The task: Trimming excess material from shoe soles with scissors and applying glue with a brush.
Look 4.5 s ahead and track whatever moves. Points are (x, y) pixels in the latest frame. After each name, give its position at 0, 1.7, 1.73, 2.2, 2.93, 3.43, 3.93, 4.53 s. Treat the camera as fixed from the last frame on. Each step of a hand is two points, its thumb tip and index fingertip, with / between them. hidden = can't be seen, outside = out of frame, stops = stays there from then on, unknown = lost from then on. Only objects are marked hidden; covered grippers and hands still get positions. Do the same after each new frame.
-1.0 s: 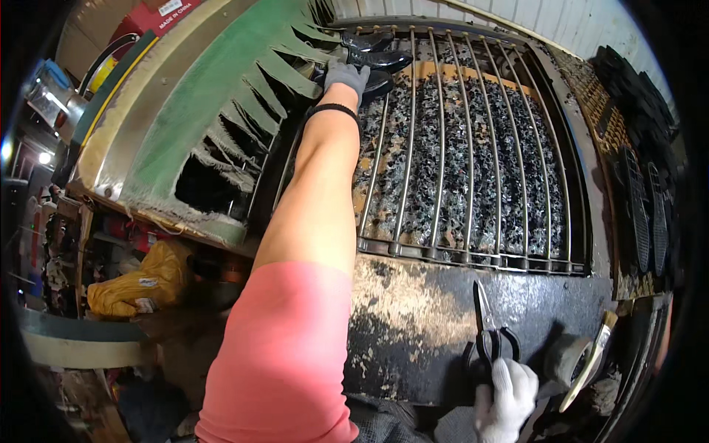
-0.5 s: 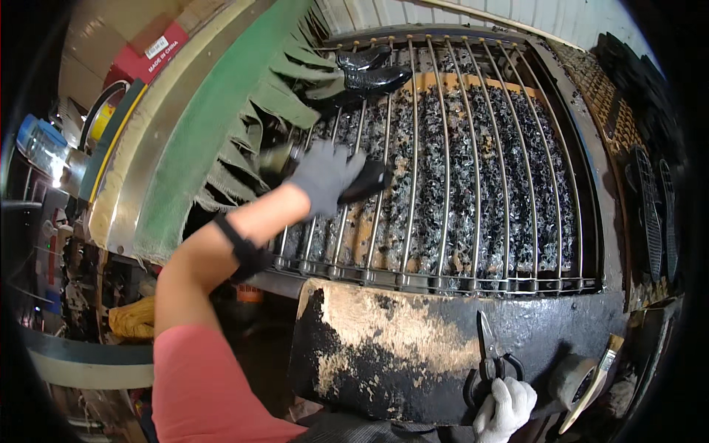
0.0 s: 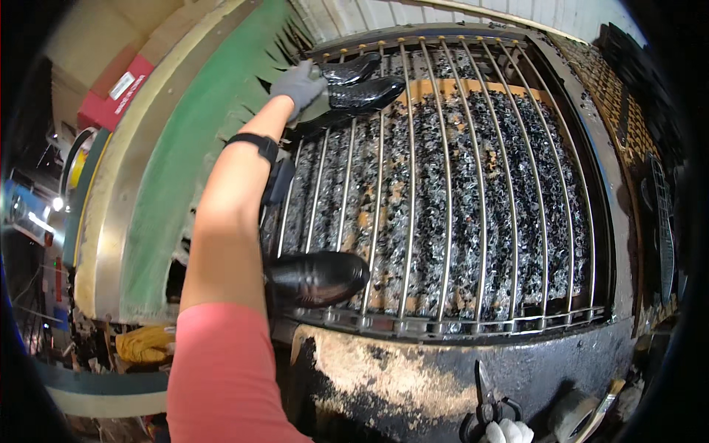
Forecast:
glossy black shoe with white underside: (343, 71) outside outside outside outside outside outside outside
black-handled scissors: (486, 408) (485, 422) (483, 427) outside outside outside outside outside
left hand: (327, 81)/(313, 69) (374, 419)/(454, 383) (384, 432)/(448, 403) outside outside outside outside outside/(473, 434)
right hand: (489, 435)/(498, 421) (492, 434)/(499, 425) (491, 439)/(499, 428) outside outside outside outside outside

